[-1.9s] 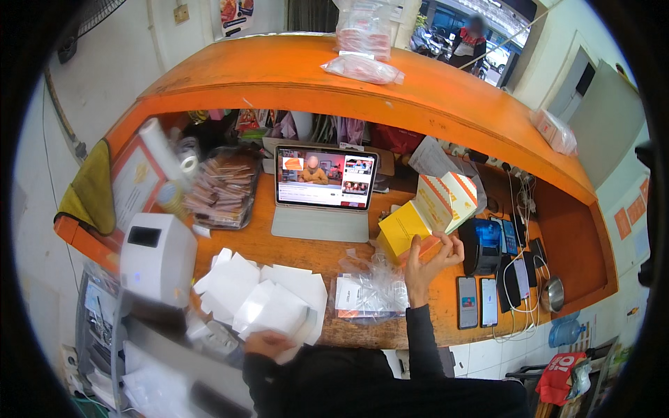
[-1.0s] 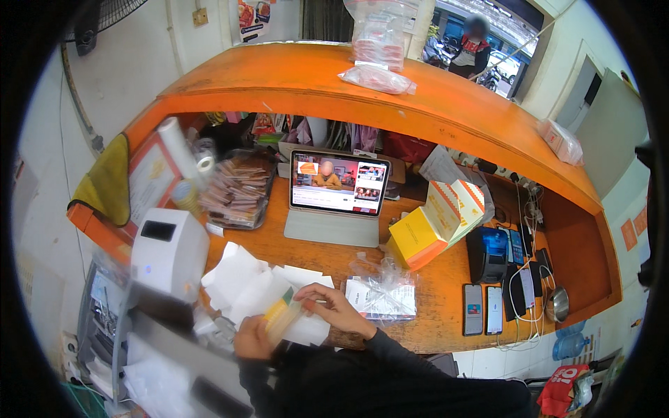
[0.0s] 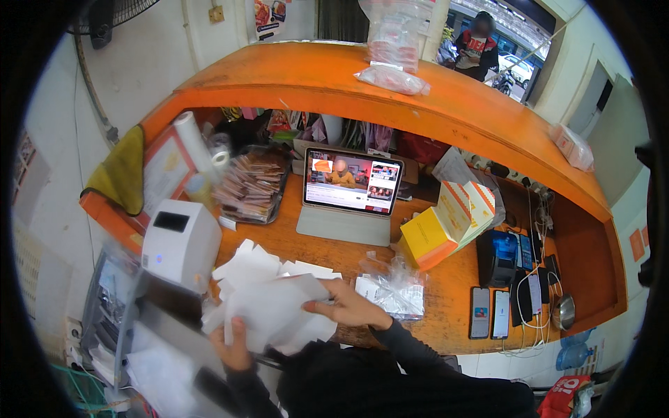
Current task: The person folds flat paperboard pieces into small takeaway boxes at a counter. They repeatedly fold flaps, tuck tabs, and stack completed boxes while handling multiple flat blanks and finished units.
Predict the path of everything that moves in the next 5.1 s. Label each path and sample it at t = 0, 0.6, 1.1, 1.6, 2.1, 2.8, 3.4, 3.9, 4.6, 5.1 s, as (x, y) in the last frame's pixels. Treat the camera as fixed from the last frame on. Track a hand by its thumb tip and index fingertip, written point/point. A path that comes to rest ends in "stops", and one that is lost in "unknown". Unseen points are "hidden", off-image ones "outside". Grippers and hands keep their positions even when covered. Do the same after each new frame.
printed paperboard takeaway box: (277, 311) (275, 315) (293, 323) (304, 308) (311, 315) (276, 324) (276, 328) (261, 325) (252, 328) (253, 318)
left hand: (239, 312)/(227, 294) (248, 327)/(233, 322) (283, 339)/(273, 340) (292, 335)/(276, 331) (285, 336)/(272, 334) (243, 325)/(241, 322) (273, 332)/(261, 319) (277, 332)/(266, 324) (267, 336)/(261, 330) (281, 323)/(271, 316)
right hand: (305, 302)/(297, 289) (299, 312)/(316, 284) (301, 325)/(298, 306) (296, 316)/(300, 294) (289, 339)/(278, 318) (310, 307)/(310, 281) (312, 331)/(290, 321) (293, 335)/(285, 327) (290, 337)/(280, 330) (297, 323)/(285, 312)

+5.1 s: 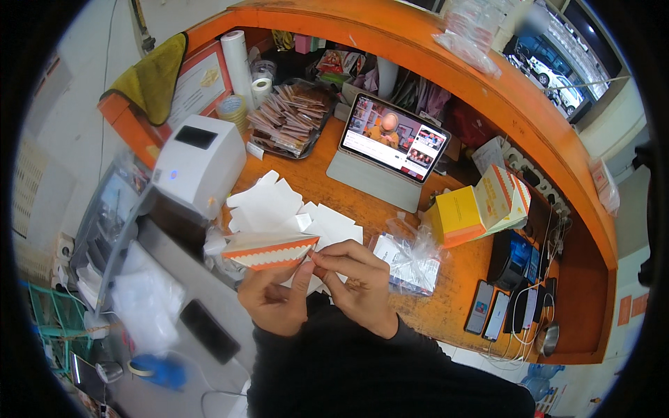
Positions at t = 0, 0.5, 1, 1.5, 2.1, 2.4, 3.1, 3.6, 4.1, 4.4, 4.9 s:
printed paperboard takeaway box: (274, 254) (294, 242) (286, 251) (316, 237) (314, 245) (335, 244) (296, 207) (312, 213) (339, 218) (327, 216) (324, 219)
food box in a clear plastic bag: (408, 263) (408, 263) (408, 263) (408, 263) (408, 263) (408, 263) (408, 263) (408, 263) (399, 266) (456, 239) (550, 107)
left hand: (304, 265)/(295, 254) (295, 258)/(283, 248) (297, 266)/(291, 256) (309, 272)/(276, 237) (287, 273)/(281, 259) (290, 271)/(294, 255) (312, 270)/(306, 268) (303, 268)/(300, 267) (315, 264)/(311, 264) (310, 255)/(304, 254) (312, 256)/(301, 255)
right hand: (320, 269)/(312, 253) (326, 272)/(328, 254) (315, 268)/(324, 258) (346, 240)/(341, 224) (344, 253)/(347, 222) (315, 280)/(334, 256) (328, 260)/(335, 232) (374, 248)/(378, 221) (400, 274)/(409, 254) (482, 241)/(483, 234) (562, 89)/(567, 101)

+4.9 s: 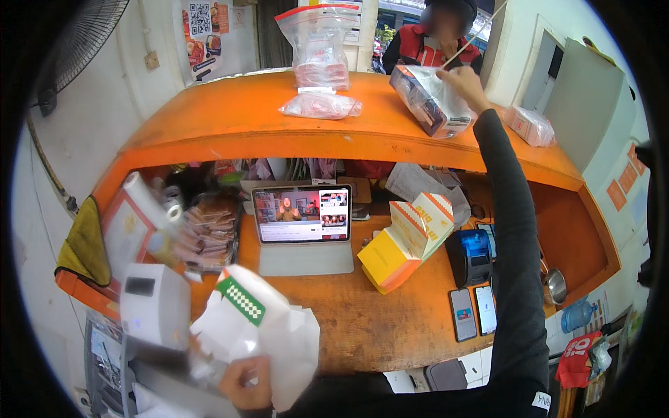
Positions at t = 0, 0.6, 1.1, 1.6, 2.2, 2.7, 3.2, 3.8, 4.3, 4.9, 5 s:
printed paperboard takeaway box: (261, 326) (243, 320) (271, 330) (310, 344) (311, 351) (305, 382) (249, 393) (219, 389) (230, 405) (257, 369) (256, 357)
left hand: (266, 360)/(257, 362) (259, 361)/(257, 361) (248, 369)/(242, 374) (252, 374)/(245, 367) (256, 379)/(251, 372) (263, 381)/(246, 374) (248, 400)/(227, 378) (265, 377)/(233, 368) (259, 379)/(232, 370) (221, 369)/(238, 359) (239, 380)/(271, 375)
right hand: (436, 73)/(449, 80) (300, 306)/(300, 290) (268, 355)/(262, 343) (265, 372)/(256, 353) (282, 363)/(274, 340) (283, 380)/(275, 351) (295, 346)/(278, 341) (283, 380)/(274, 372) (282, 394)/(259, 388) (293, 359)/(270, 345) (297, 340)/(279, 331)

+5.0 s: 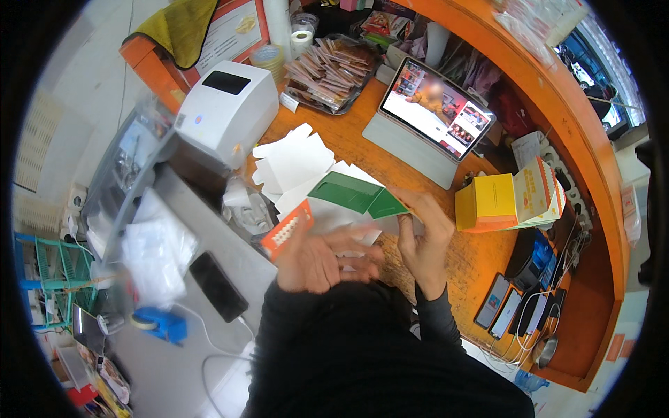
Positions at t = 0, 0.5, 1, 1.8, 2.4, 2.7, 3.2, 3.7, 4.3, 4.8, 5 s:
printed paperboard takeaway box: (340, 209) (344, 227) (355, 215) (358, 211) (335, 212) (326, 209) (307, 223) (359, 200) (356, 225) (516, 200) (517, 201)
left hand: (311, 226)/(349, 239) (316, 234)/(327, 203) (348, 231)/(340, 222) (301, 218)/(293, 221) (338, 234)/(322, 220) (326, 233)/(319, 224) (332, 240)/(323, 219) (349, 239)/(320, 197) (335, 228)/(334, 202) (330, 268)/(337, 219) (330, 265)/(332, 219)
right hand: (397, 215)/(392, 194) (379, 214)/(395, 198) (371, 230)/(373, 209) (337, 258)/(336, 242) (363, 231)/(357, 219) (371, 224)/(371, 211) (351, 249)/(343, 232) (392, 235)/(363, 200) (345, 290)/(355, 212) (487, 210)/(513, 194) (490, 206)/(515, 196)

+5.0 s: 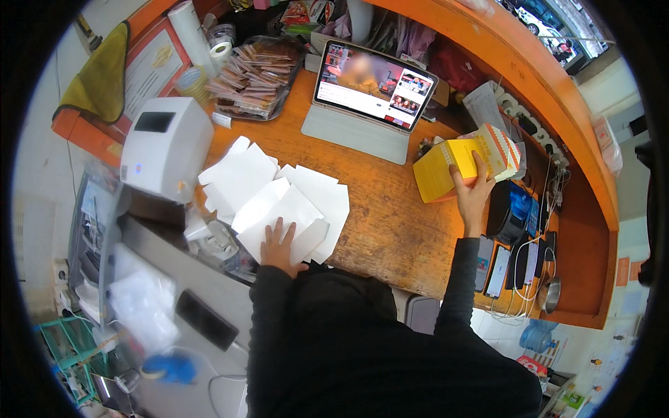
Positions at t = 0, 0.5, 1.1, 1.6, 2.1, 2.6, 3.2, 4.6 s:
printed paperboard takeaway box: (279, 219) (283, 224) (280, 232) (282, 231) (282, 227) (272, 199) (282, 202) (329, 224)
left hand: (304, 270)/(293, 224) (295, 247)/(290, 238) (290, 245)/(285, 244) (287, 243)/(286, 244) (305, 253)/(296, 230) (282, 256)/(292, 240) (248, 222)/(223, 198) (293, 254)/(284, 260)
right hand: (452, 171)/(477, 155) (440, 182)/(470, 175) (314, 238)/(311, 231) (318, 237)/(324, 231) (322, 236)/(327, 220) (327, 200)/(323, 204) (347, 196)/(335, 176) (297, 254)/(300, 224)

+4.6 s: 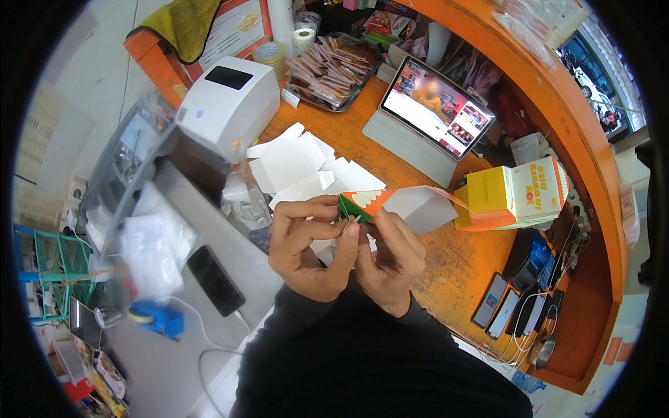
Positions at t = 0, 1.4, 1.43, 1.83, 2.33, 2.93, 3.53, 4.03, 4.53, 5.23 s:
printed paperboard takeaway box: (387, 211) (364, 226) (361, 230) (343, 222) (354, 221) (391, 195) (374, 200) (413, 183) (417, 232) (434, 246)
left hand: (353, 226)/(345, 228) (334, 219)/(324, 199) (346, 230)/(338, 207) (339, 227)/(329, 207) (373, 247)/(357, 225) (354, 231)/(328, 201) (343, 230)/(332, 202) (352, 233)/(368, 211) (358, 221)/(351, 209) (354, 231)/(357, 214)
right hand: (351, 230)/(368, 200) (391, 226)/(386, 205) (389, 229)/(380, 211) (376, 261)/(378, 240) (379, 244)/(381, 226) (405, 220)/(437, 208) (392, 230)/(406, 193) (367, 240)/(399, 188) (357, 238)/(364, 210) (360, 237)/(372, 204)

